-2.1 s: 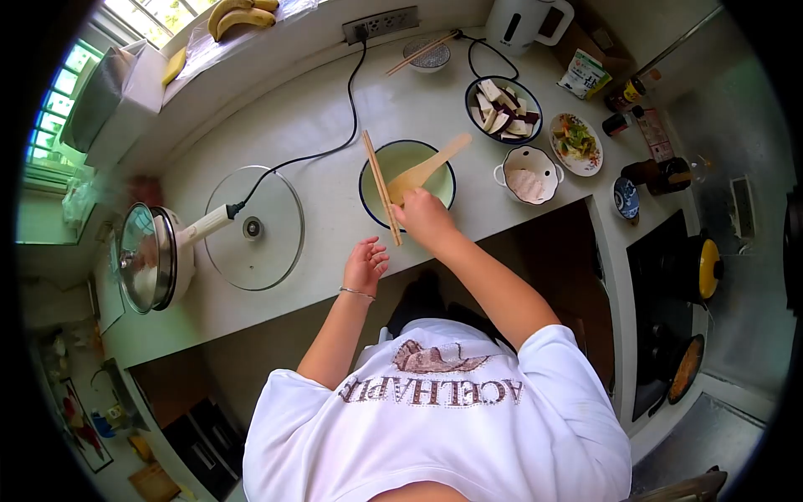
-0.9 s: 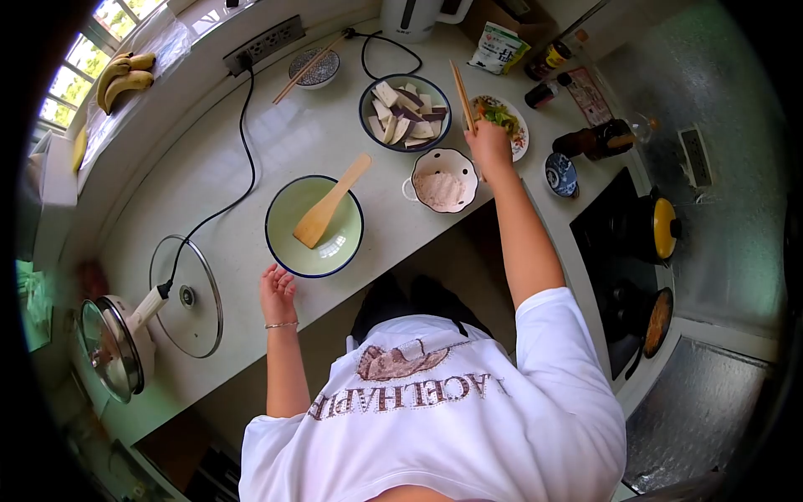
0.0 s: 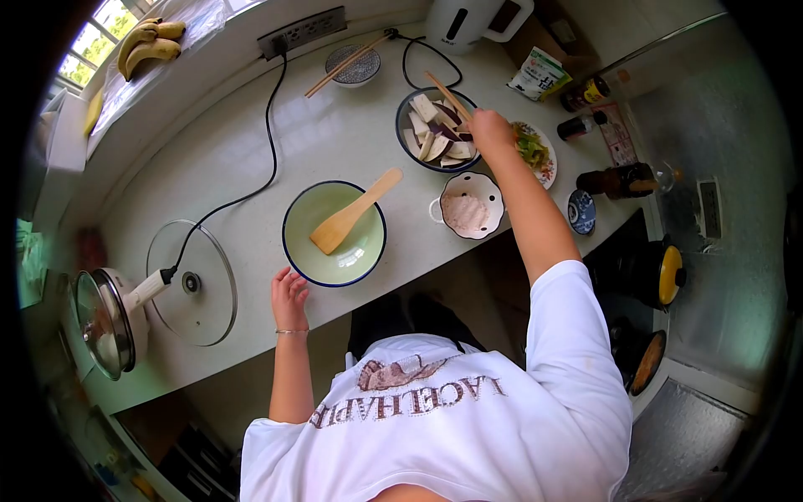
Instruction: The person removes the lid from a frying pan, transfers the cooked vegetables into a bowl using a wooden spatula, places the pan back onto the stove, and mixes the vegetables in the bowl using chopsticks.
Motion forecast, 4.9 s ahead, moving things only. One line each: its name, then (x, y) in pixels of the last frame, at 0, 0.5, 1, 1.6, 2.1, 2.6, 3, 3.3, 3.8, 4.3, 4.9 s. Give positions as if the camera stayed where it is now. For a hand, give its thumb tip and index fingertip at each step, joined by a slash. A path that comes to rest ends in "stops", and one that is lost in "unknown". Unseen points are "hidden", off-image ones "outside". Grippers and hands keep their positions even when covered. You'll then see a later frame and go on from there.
pair of wooden chopsticks: (454, 100) (463, 120) stops
wooden spatula: (354, 212) (349, 216) (396, 197) (607, 322) (631, 453) (615, 461) (614, 458) (614, 456) (630, 452) (653, 417) (551, 443)
black frying pan: (647, 363) (647, 363) (647, 363) (647, 363) (647, 363) (651, 364) (650, 362) (655, 369) (650, 393) (624, 397) (367, 482)
stir-fried shredded vegetables: (647, 363) (647, 363) (647, 363) (647, 363) (647, 363) (650, 365) (650, 363) (655, 369) (649, 395) (623, 401) (369, 485)
left hand: (287, 275)/(289, 267) (298, 270)/(301, 258) (321, 277)/(318, 258) (494, 351)/(505, 335) (621, 403)/(614, 400) (639, 398)/(638, 400) (641, 394)/(639, 397) (645, 398)/(644, 397) (636, 431)/(636, 434) (589, 477)/(585, 485) outside
right hand: (474, 126)/(479, 124) (378, 186)/(378, 170) (440, 233)/(435, 238) (601, 383)/(597, 379) (624, 471)/(622, 469) (615, 476)/(613, 475) (616, 472)/(615, 470) (616, 471)/(615, 469) (625, 471)/(623, 469) (641, 450)/(639, 448) (556, 487)/(552, 483)

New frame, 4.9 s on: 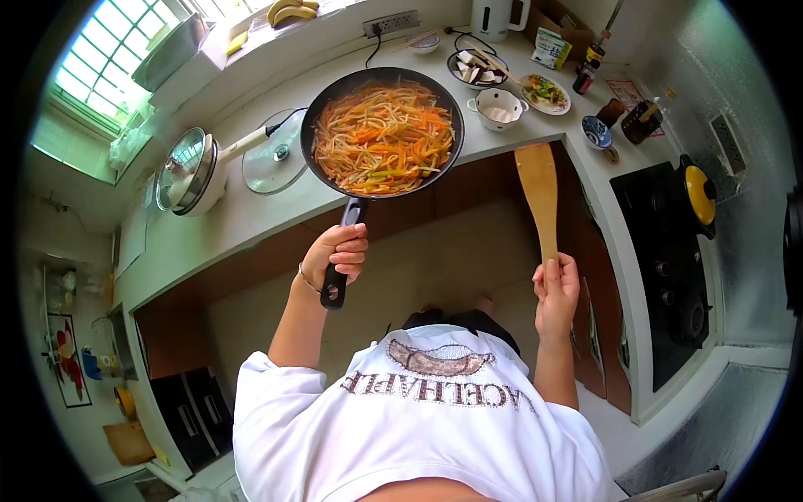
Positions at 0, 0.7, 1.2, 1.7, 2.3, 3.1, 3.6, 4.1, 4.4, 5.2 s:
wooden spatula: (542, 203) (416, 131) (403, 130) (416, 121) (427, 90) (424, 83) (431, 87) (428, 101) (433, 103) (428, 96)
black frying pan: (383, 133) (356, 116) (364, 111) (371, 106) stops
stir-fried shredded vegetables: (383, 138) (356, 118) (367, 113) (378, 108) (386, 106) (388, 112) stops
left hand: (356, 225)/(354, 233) (351, 182)/(351, 186) unknown
right hand: (552, 260)/(548, 258) (449, 147)/(450, 143) (436, 137)/(432, 132) (444, 135)/(440, 128) (454, 102)/(454, 97) (449, 86)/(449, 83) (456, 93)/(456, 89) (459, 106)/(455, 101) (462, 110)/(453, 103) (454, 103)/(444, 96)

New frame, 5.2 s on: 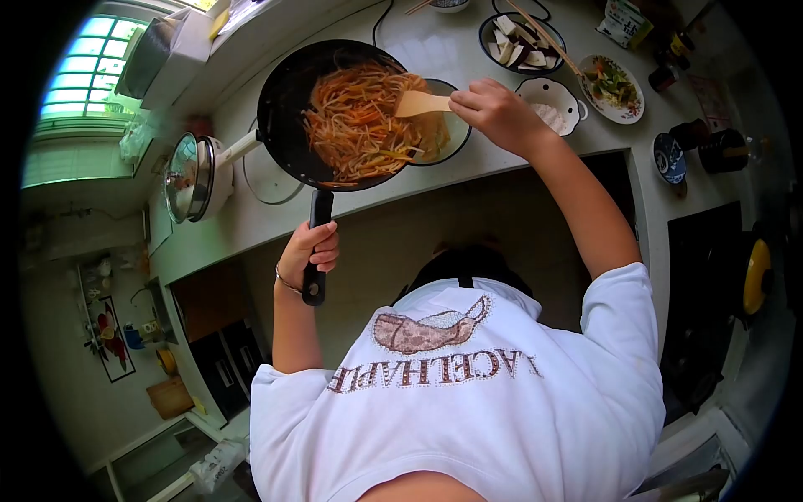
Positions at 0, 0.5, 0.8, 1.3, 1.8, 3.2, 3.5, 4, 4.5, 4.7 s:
wooden spatula: (429, 103) (441, 106) (442, 102) (422, 164) (438, 153) (430, 144) (413, 157) (433, 149) (453, 135) (466, 134)
stir-fried shredded vegetables: (371, 122) (376, 120) (379, 119) (381, 119) (382, 118) (385, 115) (387, 114) (392, 115) (395, 112) (398, 111)
right hand: (476, 115)/(458, 102) (490, 119)/(473, 107) (504, 116)/(493, 106) (474, 165)/(466, 157) (492, 161)/(480, 151) (479, 148)/(474, 139) (462, 159)/(454, 154) (482, 161)/(474, 151) (505, 149)/(498, 141) (514, 149)/(512, 141)

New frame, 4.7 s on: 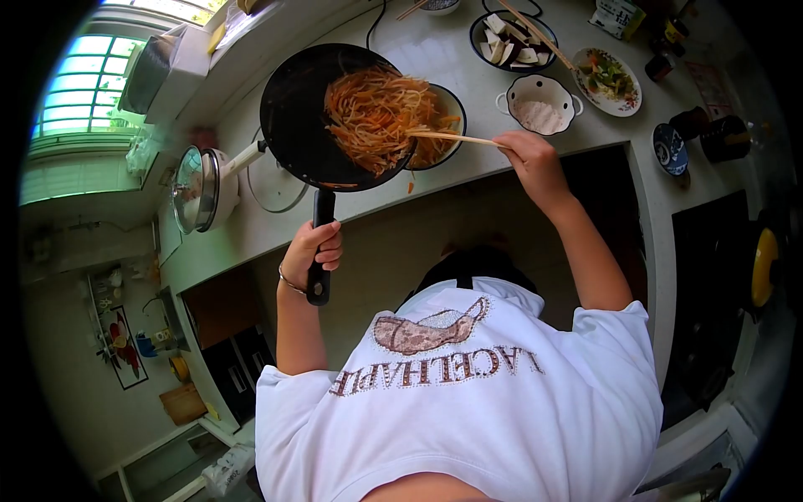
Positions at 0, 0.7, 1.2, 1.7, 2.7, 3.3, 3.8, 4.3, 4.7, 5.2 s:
wooden spatula: (455, 137) (416, 65) (433, 76) (452, 90) (427, 96) (444, 110) (450, 118) (449, 130) (457, 122) (450, 90)
stir-fried shredded vegetables: (386, 119) (393, 120) (393, 122) (396, 122) (399, 121) (400, 122) (404, 119) stops
right hand: (504, 149)/(500, 141) (463, 74)/(459, 65) (469, 77)/(467, 70) (492, 94)/(490, 88) (473, 105)/(457, 96) (494, 120)/(482, 112) (504, 136)/(494, 123) (494, 151)/(484, 140) (505, 145)/(495, 131) (488, 116)/(481, 104)

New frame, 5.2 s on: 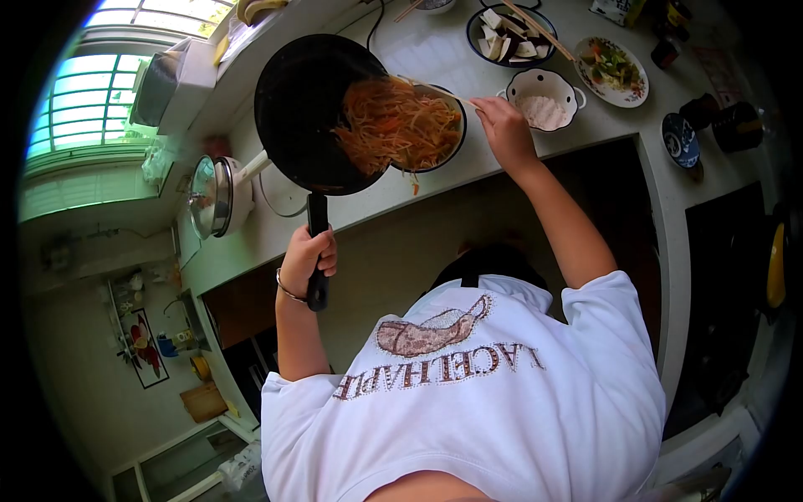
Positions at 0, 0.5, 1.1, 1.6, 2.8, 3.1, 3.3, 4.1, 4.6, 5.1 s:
wooden spatula: (440, 92) (437, 108) (440, 119) (449, 112) (470, 133) (475, 126) (458, 95) (454, 107) (460, 119) (440, 134)
black frying pan: (325, 114) (326, 115) (326, 113) (329, 110) (352, 101) (356, 100) (357, 101) (351, 99) (352, 93) (350, 88)
stir-fried shredded vegetables: (397, 125) (396, 127) (396, 128) (398, 127) (420, 128) stops
left hand: (333, 238)/(324, 241) (334, 234)/(327, 241) (334, 237)/(327, 240) (338, 231)/(330, 238) (352, 236)/(343, 243) (353, 236)/(343, 241) (353, 237)/(345, 240) (349, 236)/(341, 237) (351, 227)/(343, 227) (352, 223)/(344, 221)
right hand: (481, 115)/(473, 103) (473, 123)/(468, 121) (480, 137)/(473, 129) (498, 138)/(489, 126) (509, 155)/(502, 142) (520, 150)/(512, 137) (508, 117)/(498, 103) (499, 119)/(487, 110) (509, 139)/(498, 128) (487, 160)/(474, 143)

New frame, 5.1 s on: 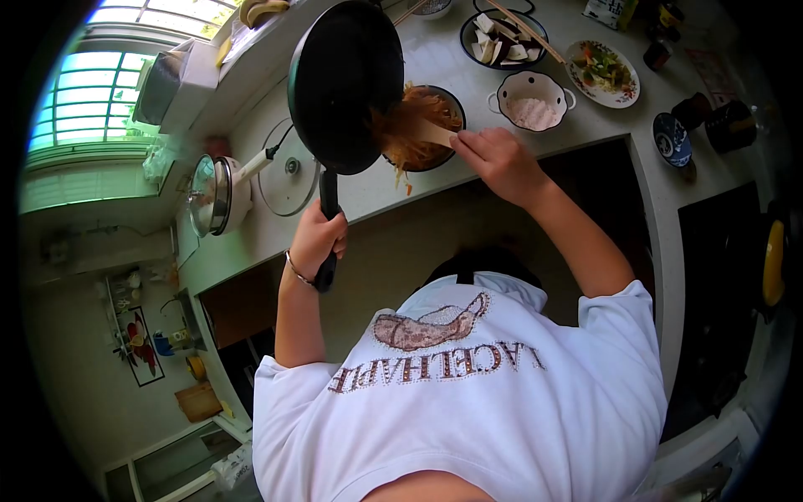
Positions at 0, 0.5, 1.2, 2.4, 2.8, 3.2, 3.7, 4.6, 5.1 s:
wooden spatula: (430, 132) (424, 123) (432, 125) (446, 132) (428, 122) (428, 131) (426, 128) (370, 150) (398, 144)
left hand: (345, 217)/(338, 215) (346, 214)/(338, 212) (346, 212)/(341, 206) (341, 219)/(332, 218) (340, 226)/(332, 225) (339, 228)/(331, 226) (333, 227)/(326, 224) (334, 219)/(328, 220) (336, 219)/(331, 215)
right hand: (475, 156)/(462, 140) (466, 142)/(452, 130) (470, 143)/(453, 130) (499, 147)/(486, 136) (468, 141)/(458, 130) (477, 150)/(463, 139) (485, 147)/(470, 133) (434, 152)/(417, 142) (462, 152)/(445, 142)

